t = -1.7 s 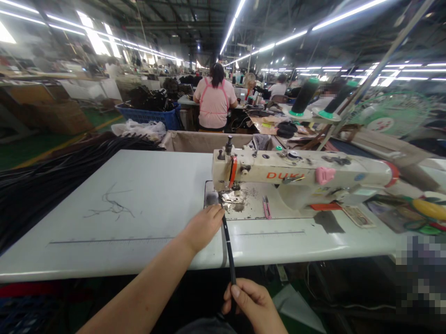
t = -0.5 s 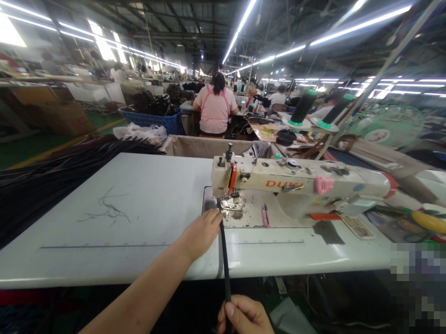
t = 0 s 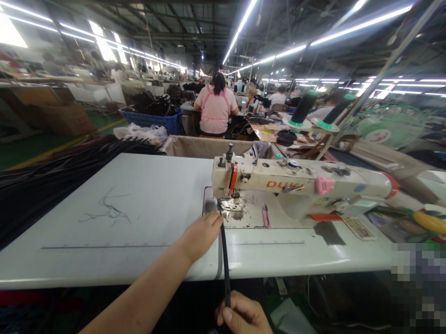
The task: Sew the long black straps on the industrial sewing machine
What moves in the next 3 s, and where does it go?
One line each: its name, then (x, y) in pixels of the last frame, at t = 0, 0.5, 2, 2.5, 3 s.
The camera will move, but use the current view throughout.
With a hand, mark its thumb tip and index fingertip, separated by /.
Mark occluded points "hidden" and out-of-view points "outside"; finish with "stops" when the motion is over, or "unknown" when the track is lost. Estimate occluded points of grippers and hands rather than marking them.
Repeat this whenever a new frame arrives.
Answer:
right hand: (223, 309)/(217, 326) (224, 291)/(217, 303) unknown

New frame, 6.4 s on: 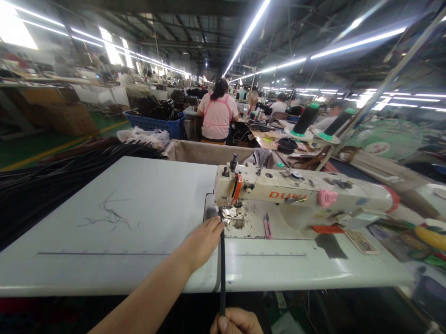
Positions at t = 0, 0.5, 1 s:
long black strap: (223, 265) (222, 259) (221, 255)
left hand: (218, 234)/(225, 227) (212, 233)/(224, 228) (207, 228)/(218, 224)

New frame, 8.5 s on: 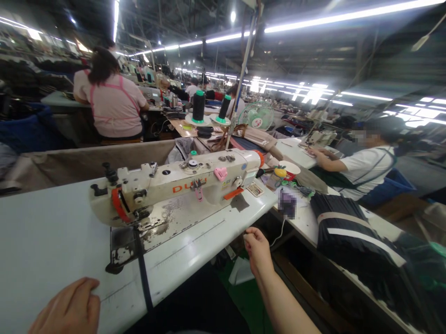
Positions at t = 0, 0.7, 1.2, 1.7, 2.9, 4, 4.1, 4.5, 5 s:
grey fabric scrap: (239, 202) (237, 201) (242, 201) (229, 204) (220, 215) (240, 208) (250, 201) (233, 201) (245, 195)
right hand: (246, 234)/(246, 231) (235, 201)/(236, 199) (242, 202)/(244, 201) (228, 203)/(229, 201) (225, 216)/(217, 212) (244, 212)/(237, 206) (246, 207)/(243, 201) (229, 209)/(226, 201) (236, 198)/(238, 192)

